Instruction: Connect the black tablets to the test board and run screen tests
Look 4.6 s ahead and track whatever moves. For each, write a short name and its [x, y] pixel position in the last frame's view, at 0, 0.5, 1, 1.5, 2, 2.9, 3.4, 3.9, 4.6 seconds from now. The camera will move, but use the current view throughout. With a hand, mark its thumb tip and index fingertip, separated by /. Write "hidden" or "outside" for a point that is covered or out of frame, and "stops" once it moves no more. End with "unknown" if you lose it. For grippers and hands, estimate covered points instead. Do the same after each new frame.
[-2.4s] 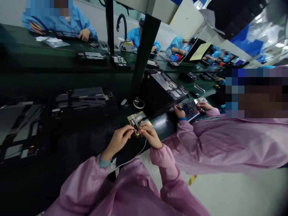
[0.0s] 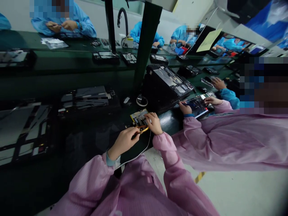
left hand: [139, 134]/[140, 134] [141, 135]/[141, 124] [82, 152]/[80, 143] [67, 163]/[68, 157] stops
right hand: [146, 118]/[143, 118] [142, 117]/[140, 115] [152, 112]/[149, 109] [146, 115]/[143, 114] [143, 116]/[140, 114] stops

